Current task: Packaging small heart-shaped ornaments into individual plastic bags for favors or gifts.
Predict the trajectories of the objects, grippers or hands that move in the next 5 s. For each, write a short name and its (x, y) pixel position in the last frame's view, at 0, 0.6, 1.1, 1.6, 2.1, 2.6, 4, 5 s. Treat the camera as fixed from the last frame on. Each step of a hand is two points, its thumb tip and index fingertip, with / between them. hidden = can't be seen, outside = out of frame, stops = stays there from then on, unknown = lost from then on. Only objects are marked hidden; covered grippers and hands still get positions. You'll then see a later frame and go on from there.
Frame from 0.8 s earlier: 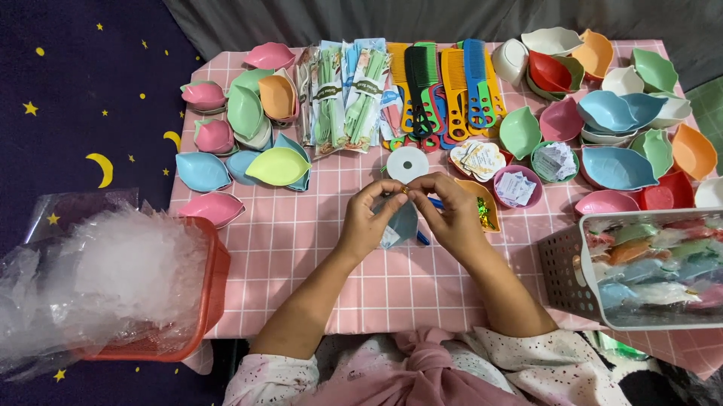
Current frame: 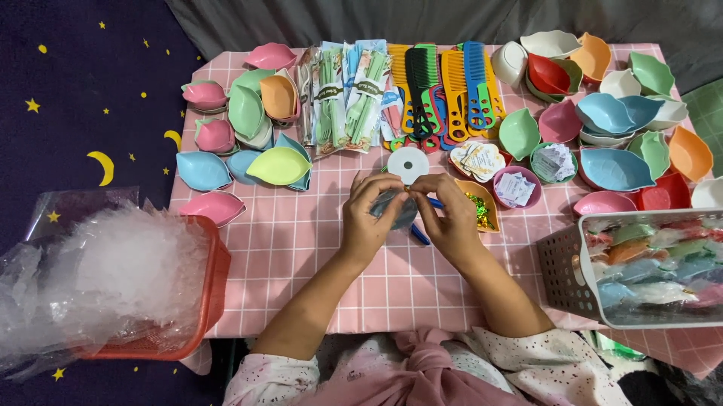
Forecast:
left hand: (404, 194)/(401, 188) (407, 194)/(407, 188) (409, 198)/(409, 182) (392, 189)/(396, 182) (391, 187)/(395, 180) (393, 186)/(398, 184) (383, 178)/(380, 175) (382, 179)/(386, 174)
right hand: (414, 191)/(410, 193) (422, 183)/(412, 174) (408, 189)/(407, 188) (402, 192)/(400, 194) (400, 193)/(400, 190) (400, 193)/(402, 194) (385, 207)/(394, 178) (398, 198)/(396, 191)

